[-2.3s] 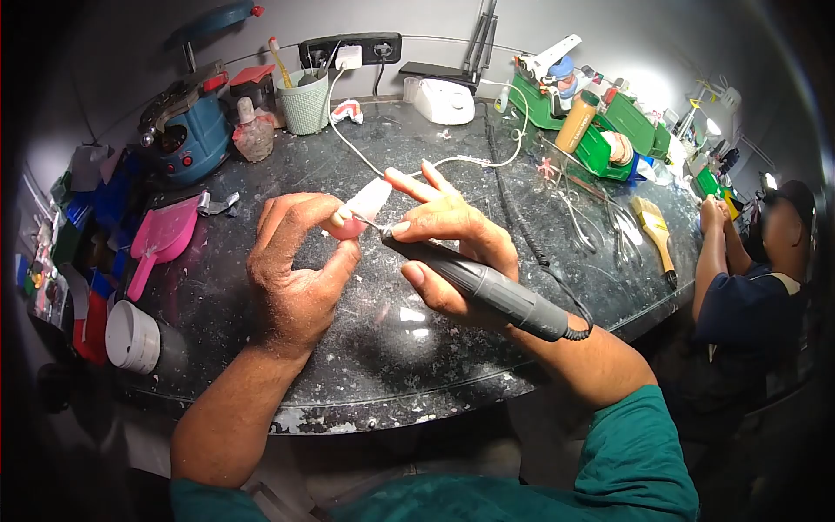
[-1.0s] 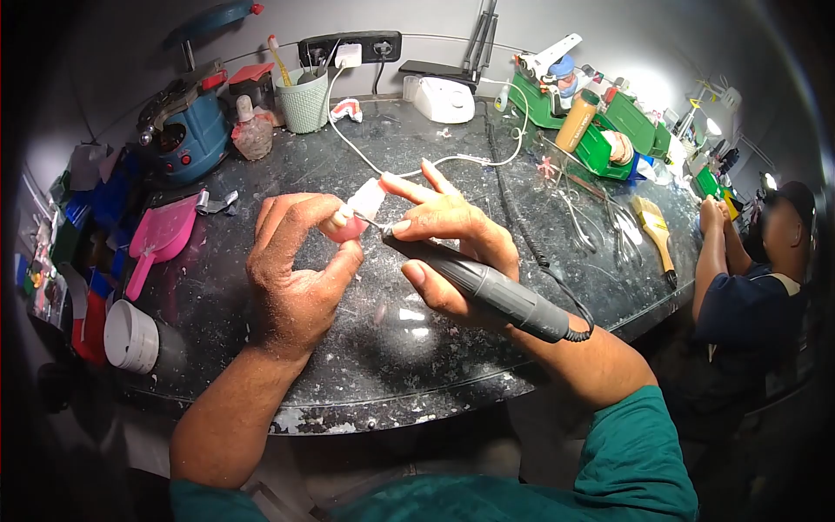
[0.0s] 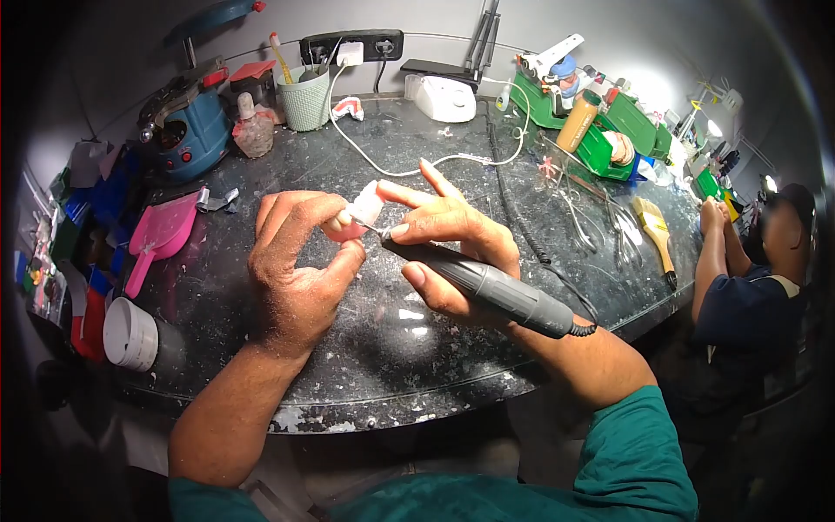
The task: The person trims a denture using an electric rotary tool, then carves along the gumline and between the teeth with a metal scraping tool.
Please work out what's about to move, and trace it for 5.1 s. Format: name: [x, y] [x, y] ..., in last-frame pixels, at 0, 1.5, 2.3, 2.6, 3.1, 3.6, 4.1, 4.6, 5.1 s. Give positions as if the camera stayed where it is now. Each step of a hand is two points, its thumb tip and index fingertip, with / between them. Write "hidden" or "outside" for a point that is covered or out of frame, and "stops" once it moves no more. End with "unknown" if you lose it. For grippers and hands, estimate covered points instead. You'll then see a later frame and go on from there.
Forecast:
right hand: [398, 270]/[398, 236] [401, 265]/[404, 232] [396, 271]/[398, 234] [400, 270]/[401, 234] [401, 270]/[400, 234] [397, 266]/[398, 235] [397, 269]/[396, 238] [402, 254]/[409, 220] [400, 262]/[398, 230]

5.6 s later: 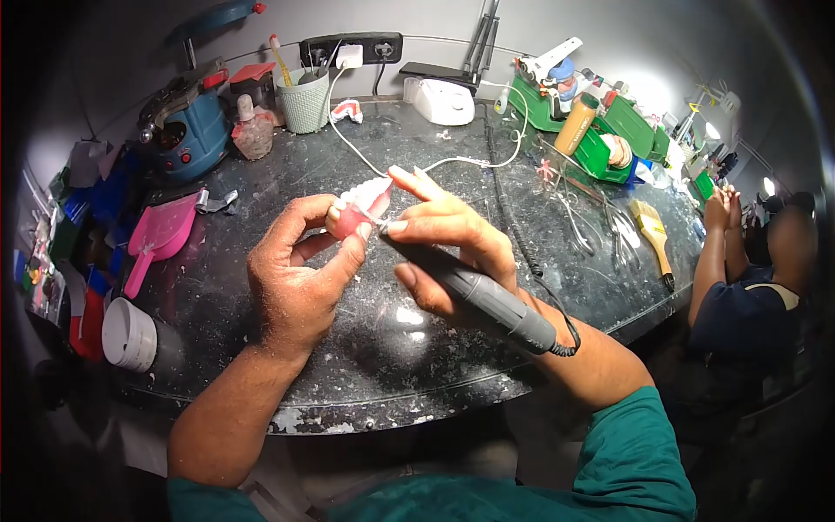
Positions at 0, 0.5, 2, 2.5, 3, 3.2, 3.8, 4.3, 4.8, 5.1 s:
right hand: [397, 263]/[397, 229] [395, 257]/[404, 217] [398, 257]/[404, 219] [396, 269]/[394, 236] [393, 264]/[402, 227] [389, 269]/[388, 235] [389, 267]/[393, 228] [403, 244]/[413, 209] [404, 250]/[408, 217] [409, 242]/[419, 207]

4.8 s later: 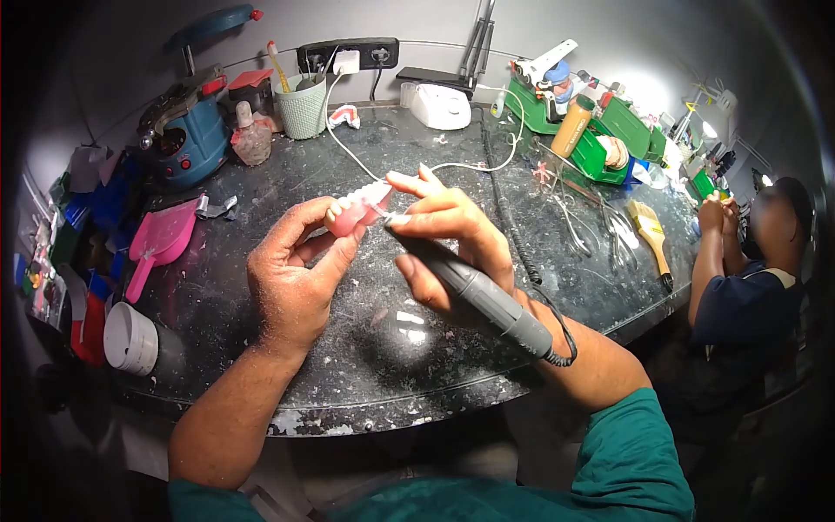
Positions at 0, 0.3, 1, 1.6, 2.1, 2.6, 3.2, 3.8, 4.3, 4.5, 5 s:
pink denture with white teeth: [357, 210] [357, 210] [355, 209] [352, 212] [372, 221] [339, 228] [322, 276] stops
grey electric rotary handpiece: [474, 286] [479, 282] [477, 287] [481, 271] [483, 247] [490, 265] [442, 347] stops
left hand: [356, 233]/[342, 203] [352, 234]/[339, 203] [348, 237]/[337, 204] [340, 240]/[333, 206] [370, 253]/[355, 214] [311, 223]/[335, 195] [304, 223]/[341, 254] [311, 231]/[338, 263] stops
right hand: [400, 254]/[403, 221] [404, 245]/[413, 211] [401, 256]/[404, 225] [399, 255]/[412, 215] [403, 226]/[423, 188] [411, 246]/[405, 199] [387, 339]/[367, 317] [387, 338]/[366, 313] [386, 338]/[364, 317] [384, 338]/[362, 317] [389, 349]/[364, 315]

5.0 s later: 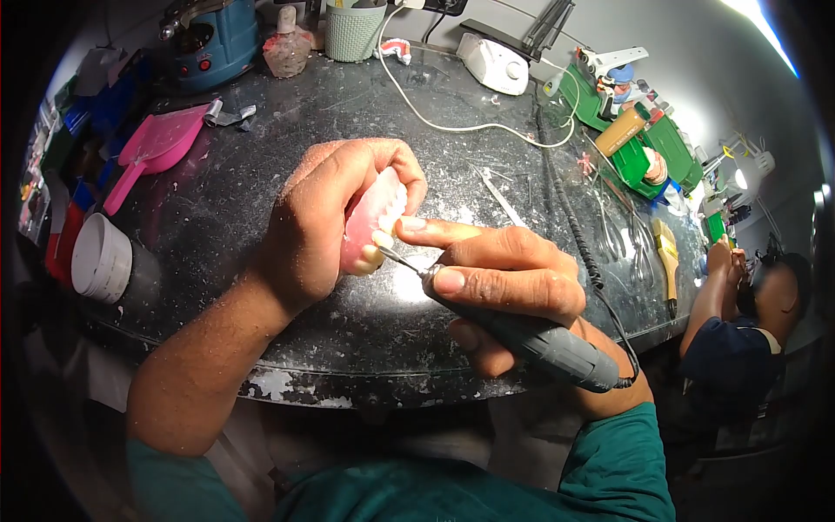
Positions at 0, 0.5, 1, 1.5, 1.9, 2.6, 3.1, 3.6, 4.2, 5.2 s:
pink denture with white teeth: [372, 221] [372, 220] [373, 193] [442, 163] [423, 187] [424, 196] [424, 195] [424, 193] [382, 180] [385, 184]
grey electric rotary handpiece: [524, 333] [523, 333] [550, 297] [587, 288] [577, 297] [560, 308] [556, 309] [560, 302] [561, 241] [519, 290]
left hand: [373, 149]/[392, 198] [373, 149]/[390, 201] [362, 137]/[398, 173] [459, 201]/[421, 128] [444, 208]/[417, 157] [446, 229]/[421, 168] [448, 230]/[420, 169] [453, 228]/[420, 162] [361, 96]/[429, 163] [350, 94]/[429, 153]
right hand: [449, 326]/[443, 280] [447, 302]/[442, 283] [470, 277]/[498, 223] [501, 243]/[555, 189] [484, 264]/[539, 207] [459, 262]/[511, 210] [457, 264]/[504, 212] [463, 259]/[512, 203] [488, 190]/[508, 144] [430, 260]/[438, 217]

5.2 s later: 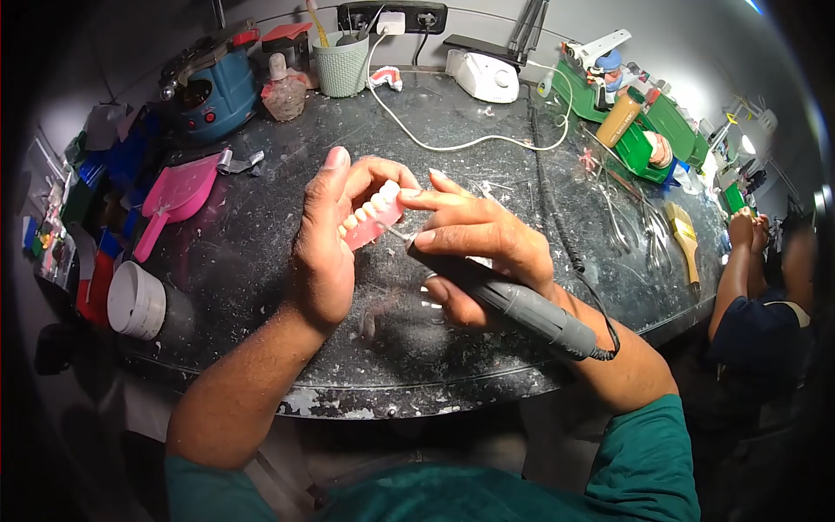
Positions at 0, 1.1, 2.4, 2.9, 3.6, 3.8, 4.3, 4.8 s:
pink denture with white teeth: [372, 217] [381, 227] [379, 217] [379, 218] [402, 236] [409, 206] [416, 164] [412, 159]
grey electric rotary handpiece: [505, 298] [509, 298] [504, 295] [506, 298] [507, 261] [517, 256] [571, 227] [561, 240]
left hand: [327, 146]/[410, 183] [376, 171]/[411, 191] [360, 164]/[399, 184] [359, 166]/[402, 182] [388, 167]/[427, 206] [376, 170]/[415, 168] [408, 193]/[397, 145] [403, 192]/[394, 143]
right hand: [424, 279]/[417, 241] [427, 281]/[421, 249] [422, 280]/[420, 244] [423, 278]/[420, 245] [423, 233]/[451, 184] [429, 226]/[462, 182] [490, 179]/[499, 132] [486, 198]/[496, 161]

